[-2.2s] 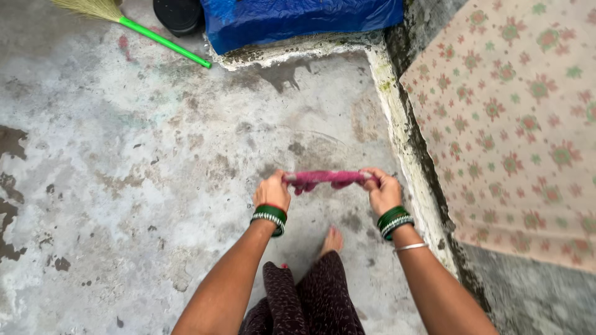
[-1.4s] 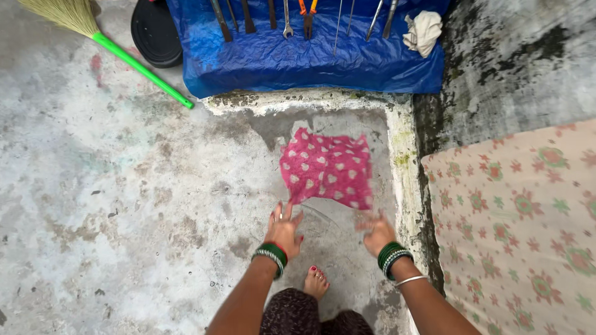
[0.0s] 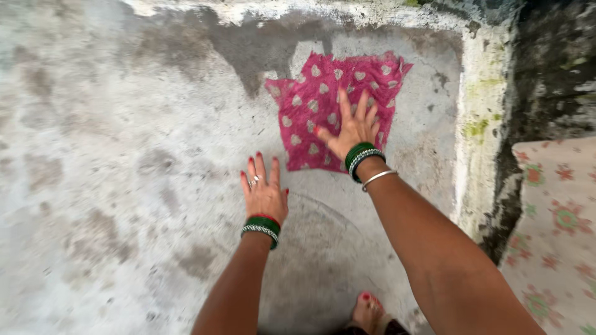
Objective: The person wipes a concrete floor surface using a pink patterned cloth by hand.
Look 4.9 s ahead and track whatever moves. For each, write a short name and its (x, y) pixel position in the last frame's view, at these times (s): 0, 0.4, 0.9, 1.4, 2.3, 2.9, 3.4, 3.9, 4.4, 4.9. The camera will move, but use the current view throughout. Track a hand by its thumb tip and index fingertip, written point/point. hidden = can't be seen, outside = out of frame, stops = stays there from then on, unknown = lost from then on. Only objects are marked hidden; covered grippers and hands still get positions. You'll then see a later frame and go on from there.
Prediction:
pink cloth with heart pattern: (337, 110) (340, 135) (343, 136) (334, 132) (448, 55) (434, 25) (355, 25) (503, 44) (339, 28) (421, 42)
left hand: (286, 191)/(273, 158) (295, 159)/(279, 127) (299, 148)/(276, 116) (293, 148)/(267, 119) (349, 99)/(326, 63) (354, 102)/(325, 66) (352, 109)/(323, 70) (351, 100)/(321, 66) (350, 102)/(312, 67) (344, 100)/(305, 63)
right hand: (318, 133)/(343, 87) (322, 152)/(343, 122) (325, 148)/(347, 117) (327, 142)/(338, 113) (432, 69)/(448, 39) (392, 28)/outside (348, 45)/(345, 12) (483, 54)/(515, 30) (309, 63)/(306, 33) (409, 60)/(424, 27)

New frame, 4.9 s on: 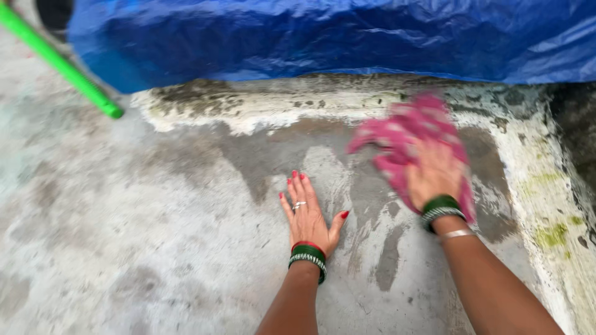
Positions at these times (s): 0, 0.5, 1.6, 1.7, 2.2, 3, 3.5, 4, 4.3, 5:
pink cloth with heart pattern: (419, 149) (492, 171) (333, 147) (363, 148) (230, 139) (258, 144) (239, 141) (182, 170) (200, 169) (391, 158)
left hand: (345, 211)/(300, 176) (246, 223)/(197, 197) (241, 219)/(188, 199) (241, 216)/(187, 197) (245, 217)/(188, 197) (241, 217)/(188, 198) (241, 216)/(187, 196) (248, 222)/(196, 199) (246, 223)/(200, 200) (243, 213)/(197, 193)
right hand: (410, 166)/(419, 135) (469, 186)/(489, 159) (333, 165)/(336, 136) (354, 166)/(367, 139) (208, 171)/(201, 142) (263, 167)/(258, 138) (216, 171)/(216, 140) (186, 205)/(165, 190) (209, 192)/(192, 169) (372, 176)/(388, 153)

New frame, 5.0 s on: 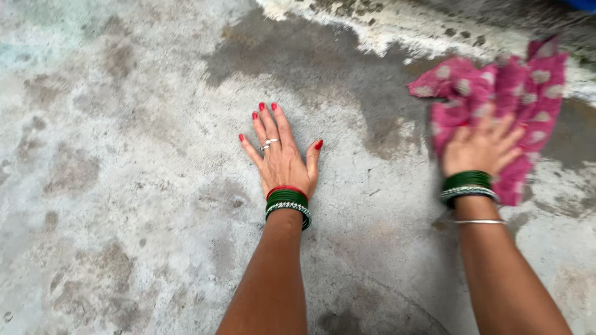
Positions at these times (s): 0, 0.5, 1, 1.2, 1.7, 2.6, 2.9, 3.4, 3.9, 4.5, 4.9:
pink cloth with heart pattern: (498, 112) (292, 90) (504, 137) outside outside (424, 176) (574, 182) (591, 152) (571, 121) (570, 112) (544, 155)
left hand: (318, 141)/(272, 107) (300, 128)/(238, 100) (338, 170)/(294, 126) (386, 193)/(350, 146) (383, 187)/(343, 144) (356, 189)/(322, 150) (363, 160)/(322, 121) (480, 155)/(461, 94) (487, 153)/(469, 87) (485, 160)/(469, 94) (439, 198)/(414, 140)
right hand: (465, 129)/(494, 105) (276, 160)/(264, 122) (496, 168)/(516, 134) outside outside (414, 201)/(416, 168) (544, 195)/(581, 168) (536, 157)/(572, 124) (512, 124)/(547, 85) (520, 119)/(550, 82) (494, 171)/(521, 139)

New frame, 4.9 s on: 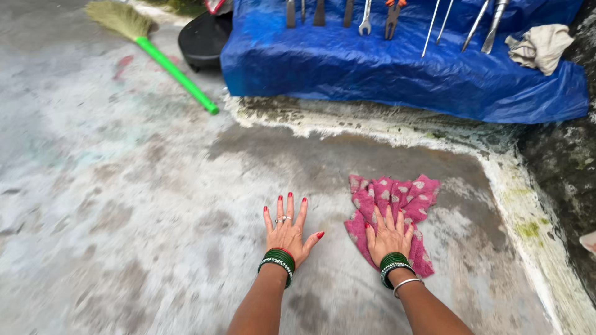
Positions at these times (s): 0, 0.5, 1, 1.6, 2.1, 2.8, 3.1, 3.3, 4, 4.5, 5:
pink cloth with heart pattern: (391, 214) (397, 242) (395, 229) (279, 188) (276, 200) (306, 165) (250, 161) (230, 185) (348, 199) (288, 220) (299, 222)
left hand: (321, 233)/(302, 199) (286, 259)/(266, 226) (269, 242)/(243, 209) (262, 239)/(233, 208) (261, 240)/(229, 209) (262, 236)/(229, 204) (260, 237)/(221, 205) (255, 239)/(214, 211) (249, 240)/(214, 219) (248, 234)/(212, 214) (279, 249)/(255, 222)
right hand: (368, 228)/(377, 206) (374, 255)/(384, 232) (367, 234)/(380, 213) (255, 208)/(258, 186) (270, 220)/(267, 199) (276, 167)/(290, 151) (230, 176)/(229, 156) (218, 217)/(208, 198) (343, 209)/(348, 189) (262, 246)/(266, 223) (292, 239)/(293, 215)

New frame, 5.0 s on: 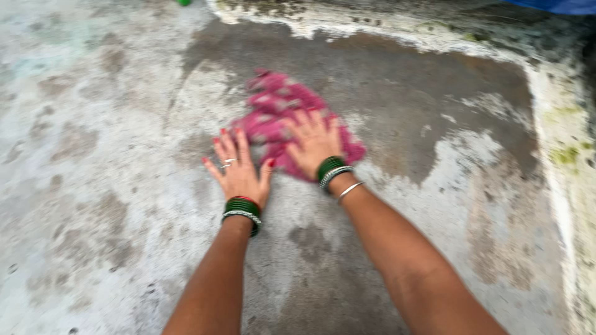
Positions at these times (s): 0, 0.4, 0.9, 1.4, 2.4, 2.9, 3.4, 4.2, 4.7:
pink cloth with heart pattern: (293, 126) (426, 101) (507, 144) (331, 142) (471, 157) (247, 128) (305, 121) (295, 52) (104, 121)
left hand: (273, 160)/(238, 131) (310, 161)/(275, 129) (311, 154)/(275, 123) (305, 160)/(261, 129) (249, 170)/(209, 144) (236, 172)/(192, 144) (231, 170)/(184, 144) (179, 145)/(129, 125) (169, 142)/(114, 125)
right hand: (287, 146)/(285, 118) (417, 114)/(429, 90) (480, 151)/(512, 136) (298, 172)/(301, 143) (434, 149)/(462, 137) (225, 170)/(220, 139) (309, 142)/(304, 116) (252, 61)/(268, 36) (118, 157)/(89, 144)

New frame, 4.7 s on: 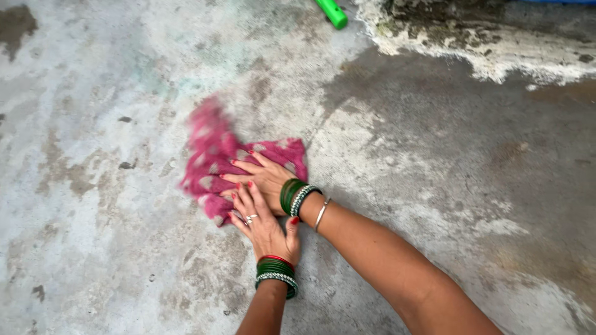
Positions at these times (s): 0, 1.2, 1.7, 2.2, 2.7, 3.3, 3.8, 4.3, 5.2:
pink cloth with heart pattern: (237, 166) (321, 237) (507, 177) outside outside (461, 224) outside outside outside
left hand: (301, 211)/(250, 183) (299, 219)/(252, 192) (471, 246)/(445, 189) (492, 236)/(459, 186) (505, 229)/(465, 178) (442, 224)/(403, 182) (498, 267)/(463, 211) (501, 258)/(465, 205) (355, 240)/(309, 216)
right hand: (245, 207)/(221, 189) (308, 302)/(304, 268) (493, 208)/(504, 172) outside outside (420, 275)/(425, 235) outside outside outside

